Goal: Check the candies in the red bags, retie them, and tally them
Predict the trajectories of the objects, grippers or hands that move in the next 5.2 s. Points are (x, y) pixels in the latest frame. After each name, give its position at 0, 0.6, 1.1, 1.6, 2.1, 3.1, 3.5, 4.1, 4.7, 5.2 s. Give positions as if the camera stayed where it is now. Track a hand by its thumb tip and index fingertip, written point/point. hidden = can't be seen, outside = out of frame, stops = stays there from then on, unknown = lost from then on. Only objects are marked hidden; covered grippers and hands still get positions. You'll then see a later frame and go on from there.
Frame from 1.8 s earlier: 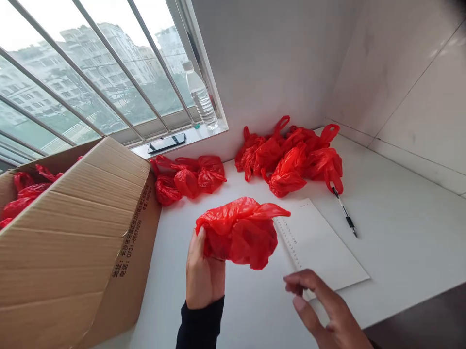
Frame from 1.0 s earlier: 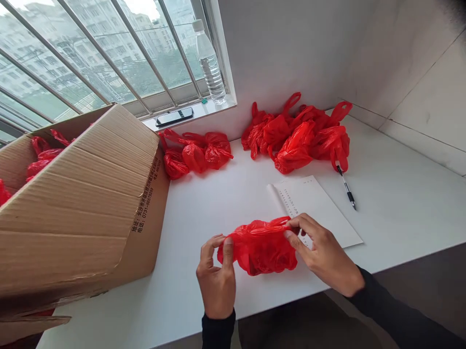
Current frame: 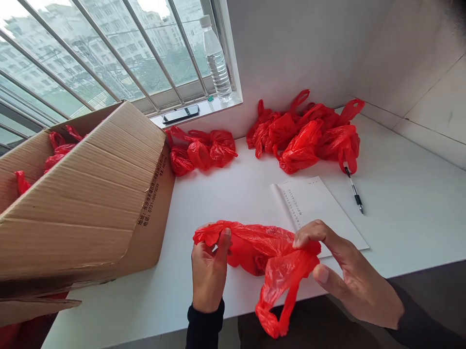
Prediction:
red plastic bag of candies: (258, 252) (268, 251) (265, 250) (252, 245) (249, 243) (260, 250) stops
left hand: (230, 229)/(230, 239) (233, 228)/(226, 224) (230, 239)/(228, 231) (229, 234)/(222, 228) (224, 239)/(209, 225) (228, 237)/(231, 238) (245, 253)/(232, 236) (235, 240)/(236, 236) (237, 244)/(238, 236) (237, 247)/(236, 245)
right hand: (313, 264)/(300, 251) (290, 270)/(277, 251) (308, 241)/(283, 226) (280, 245)/(273, 249) (287, 267)/(298, 286) (282, 278)/(275, 262) (268, 264)/(258, 251) (307, 268)/(288, 258) (308, 259)/(292, 257) (277, 251)/(276, 255)

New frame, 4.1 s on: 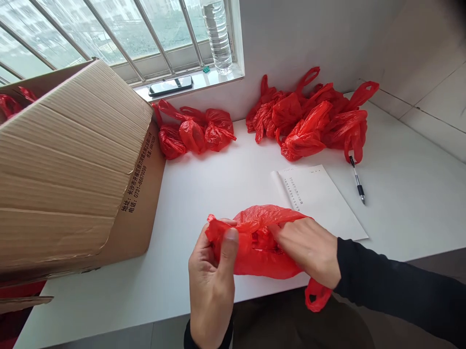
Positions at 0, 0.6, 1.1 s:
left hand: (235, 232)/(234, 226) (236, 235)/(236, 227) (237, 240)/(236, 236)
right hand: (306, 258)/(287, 248) (308, 249)/(292, 247) (276, 241)/(275, 245)

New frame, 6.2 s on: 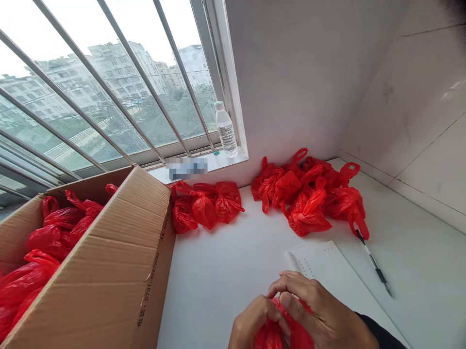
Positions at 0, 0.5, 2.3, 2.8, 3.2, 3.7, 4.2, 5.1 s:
red plastic bag of candies: (282, 330) (292, 340) (185, 252) (190, 250) stops
red plastic bag of candies: (307, 211) (307, 211) (307, 211) (307, 211) (307, 217) (277, 295) (282, 305) (281, 314)
right hand: (279, 296)/(265, 304) (281, 311)/(277, 314) unknown

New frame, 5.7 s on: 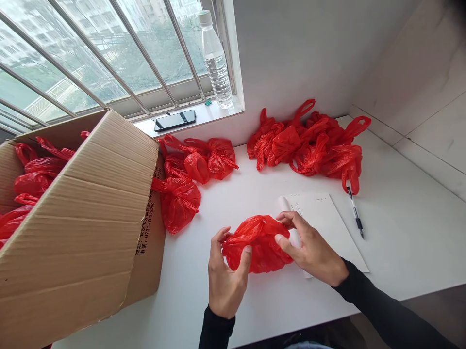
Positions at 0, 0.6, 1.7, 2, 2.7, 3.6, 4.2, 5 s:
red plastic bag of candies: (258, 244) (265, 248) (258, 259) (262, 265) (253, 258) (258, 255) (257, 259) (258, 259)
left hand: (241, 244)/(233, 234) (228, 244)/(222, 245) (225, 252)/(228, 243) (235, 249)/(235, 250) (233, 253)/(236, 242) (238, 258)/(239, 252) (242, 258)/(231, 234) (239, 258)/(223, 233)
right hand: (280, 235)/(277, 224) (304, 229)/(304, 236) (313, 264)/(308, 240) (283, 261)/(286, 276) (273, 253)/(268, 256) (277, 260)/(273, 260) (283, 246)/(279, 250) (271, 250)/(265, 240)

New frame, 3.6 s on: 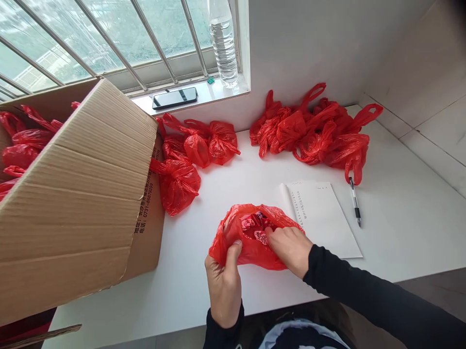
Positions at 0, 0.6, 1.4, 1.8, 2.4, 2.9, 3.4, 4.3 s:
red plastic bag of candies: (255, 238) (254, 241) (255, 241) (255, 242) (255, 243) (253, 244) (250, 243) (286, 276)
left hand: (237, 238)/(238, 232) (240, 238)/(230, 215) (238, 237)/(222, 214) (234, 238)/(221, 218) (235, 239)/(222, 218) (235, 240)/(222, 218) (221, 231)/(201, 216) (287, 266)/(277, 283)
right hand: (273, 243)/(269, 243) (280, 230)/(276, 234) (268, 233)/(262, 224) (278, 239)/(267, 227) (269, 225)/(275, 234) (265, 237)/(264, 238) (300, 240)/(291, 241) (292, 286)/(283, 237)

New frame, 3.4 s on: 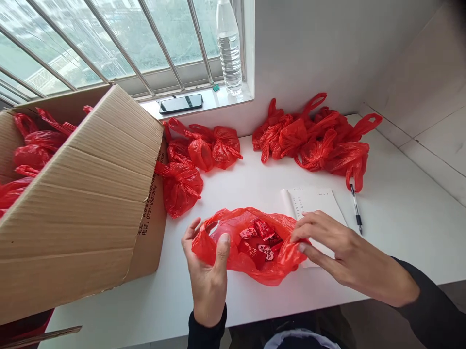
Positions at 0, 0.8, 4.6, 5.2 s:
red plastic bag of candies: (253, 246) (292, 280) (279, 257) (256, 246)
left hand: (225, 234)/(205, 219) (292, 268)/(280, 286) unknown
right hand: (303, 245)/(294, 245) (296, 289)/(287, 239) (270, 236)/(265, 238) (302, 242)/(302, 252)

